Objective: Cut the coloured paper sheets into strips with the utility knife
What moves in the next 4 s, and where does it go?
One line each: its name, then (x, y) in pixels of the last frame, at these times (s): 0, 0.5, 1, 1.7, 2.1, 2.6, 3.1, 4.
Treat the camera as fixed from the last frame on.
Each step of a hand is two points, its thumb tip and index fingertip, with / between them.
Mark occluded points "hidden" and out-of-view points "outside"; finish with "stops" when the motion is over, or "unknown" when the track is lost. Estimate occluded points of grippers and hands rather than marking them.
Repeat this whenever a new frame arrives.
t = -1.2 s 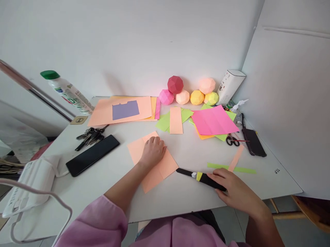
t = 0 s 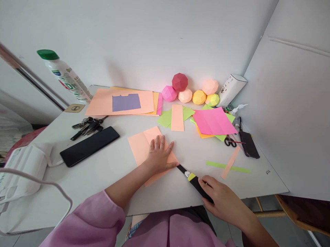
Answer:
black and yellow utility knife: (194, 180) (194, 177) (191, 169) (194, 174) (196, 174) (194, 169) (190, 165) (186, 154)
creased peach paper sheet: (153, 156) (153, 156) (153, 156) hidden hidden (158, 162) stops
right hand: (208, 195)/(196, 183) (208, 192)/(196, 180) (207, 180)/(193, 170) (212, 185)/(197, 175) (212, 187)/(199, 176) (209, 180)/(197, 170) (205, 177)/(193, 167) (199, 163)/(189, 155)

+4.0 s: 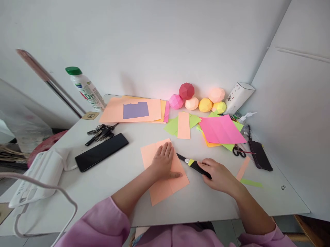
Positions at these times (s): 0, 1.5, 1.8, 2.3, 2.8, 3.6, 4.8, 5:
black and yellow utility knife: (193, 164) (188, 153) (187, 152) (183, 148) (189, 154) (204, 159) (207, 160) (207, 160)
creased peach paper sheet: (164, 171) (164, 172) (164, 172) (163, 172) (163, 171) (174, 178) (178, 172) (179, 172)
left hand: (182, 173)/(173, 148) (180, 171)/(173, 145) (180, 170)/(173, 145) (179, 171)/(172, 146) (171, 150)/(168, 137) (170, 142)/(167, 143) (167, 154)/(169, 149) (167, 153)/(166, 152)
right hand: (206, 173)/(195, 165) (198, 161)/(190, 152) (196, 159)/(188, 150) (192, 157)/(186, 148) (199, 161)/(190, 153) (206, 163)/(202, 158) (188, 124)/(190, 122) (188, 132)/(188, 129)

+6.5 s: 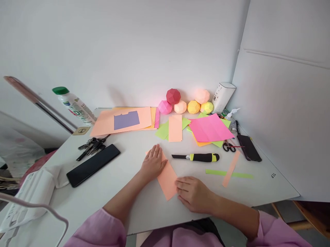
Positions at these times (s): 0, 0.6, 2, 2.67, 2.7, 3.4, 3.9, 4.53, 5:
black and yellow utility knife: (195, 157) (195, 157) (199, 188) (191, 195) (190, 195) (189, 188) (189, 183) (184, 176) (188, 170)
creased peach paper sheet: (163, 174) (163, 170) (162, 168) stops
left hand: (165, 159)/(160, 149) (163, 155)/(164, 149) (167, 158)/(162, 149) (172, 165)/(165, 152) (172, 165)/(165, 152) (173, 165)/(165, 152) (176, 167)/(166, 152) (181, 172)/(166, 152) (180, 172)/(166, 151)
right hand: (178, 197)/(175, 193) (204, 161)/(198, 155) (215, 193)/(204, 183) (206, 208)/(195, 197) (205, 208)/(194, 197) (203, 199)/(193, 191) (202, 192)/(193, 185) (197, 183)/(188, 177) (201, 178)/(193, 172)

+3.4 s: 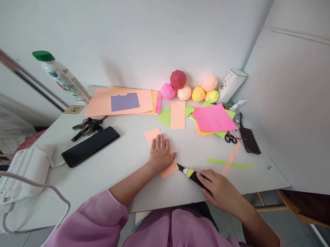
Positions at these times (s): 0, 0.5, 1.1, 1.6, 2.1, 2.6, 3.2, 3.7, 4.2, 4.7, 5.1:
black and yellow utility knife: (193, 175) (193, 171) (188, 164) (192, 159) (208, 172) (203, 176) (203, 176) (204, 176) (200, 171) (190, 163) (185, 162)
creased peach paper sheet: (161, 153) (162, 153) (163, 152) (164, 153) (164, 154) (164, 153) (164, 153) (164, 154) (164, 153) (169, 158) (168, 159)
left hand: (175, 152)/(167, 139) (177, 154)/(168, 139) (182, 159)/(168, 139) (181, 159)/(168, 138) (164, 139)/(165, 139) (163, 139)/(165, 140) (163, 139)/(165, 140) (163, 139)/(165, 139) (165, 140)/(166, 138) (173, 148)/(166, 134) (177, 158)/(169, 137)
right hand: (205, 185)/(195, 177) (204, 179)/(195, 172) (199, 171)/(191, 165) (203, 166)/(195, 160) (220, 179)/(211, 170) (215, 182)/(206, 174) (215, 181)/(206, 173) (215, 181)/(206, 172) (211, 177)/(203, 169) (200, 170)/(192, 162) (196, 171)/(188, 163)

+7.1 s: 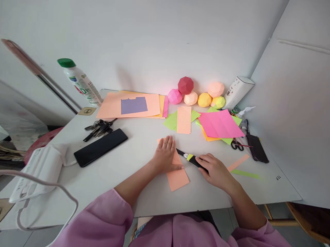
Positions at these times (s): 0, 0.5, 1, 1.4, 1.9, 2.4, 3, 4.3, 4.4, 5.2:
black and yellow utility knife: (192, 158) (190, 154) (188, 150) (186, 148) (183, 146) (186, 148) (187, 151) (193, 151) (193, 150) (191, 155)
creased peach paper sheet: (173, 164) (173, 165) (173, 165) (173, 165) (173, 165) (173, 166) (170, 164) (168, 171) (169, 169) (147, 184)
wide peach paper strip: hidden hidden hidden hidden hidden hidden hidden (170, 195) (170, 195) (165, 188)
left hand: (183, 166)/(175, 142) (183, 166)/(174, 141) (182, 166)/(174, 141) (181, 166)/(175, 141) (183, 165)/(174, 141) (181, 164)/(174, 141) (169, 146)/(166, 136) (167, 148)/(163, 143) (166, 148)/(163, 144) (157, 157)/(159, 148)
right hand: (201, 166)/(193, 160) (198, 161)/(191, 155) (195, 156)/(189, 150) (192, 154)/(187, 148) (190, 154)/(185, 147) (193, 155)/(188, 148) (194, 159)/(188, 151) (205, 154)/(194, 150) (205, 154)/(195, 150) (205, 156)/(193, 155)

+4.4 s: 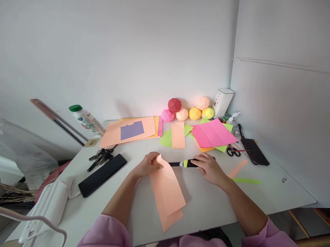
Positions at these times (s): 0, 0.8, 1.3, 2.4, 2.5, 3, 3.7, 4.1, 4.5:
black and yellow utility knife: (188, 163) (187, 169) (187, 170) (212, 166) stops
creased peach paper sheet: (168, 187) (147, 207) (143, 208) (168, 182) (171, 184) (167, 181) (167, 137) stops
wide peach paper strip: (170, 217) (165, 209) (161, 209) (184, 178) (185, 180) (180, 186) hidden hidden hidden
pink paper sheet: (214, 134) (214, 134) (214, 134) (214, 134) (214, 134) (214, 134) (214, 134) (209, 127) (205, 127)
left hand: (162, 165)/(159, 161) (154, 177)/(156, 167) (153, 176)/(157, 167) (163, 157)/(160, 152) (166, 157)/(162, 153) (158, 152)/(154, 149) (157, 150)/(156, 147) (159, 152)/(158, 149) (160, 151)/(161, 149)
right hand: (200, 165)/(189, 163) (200, 167)/(188, 169) (200, 169)/(188, 170) (196, 169)/(196, 165) (186, 177)/(188, 171) (174, 174)/(170, 168) (199, 148)/(198, 143) (218, 133)/(215, 136) (226, 131)/(216, 128)

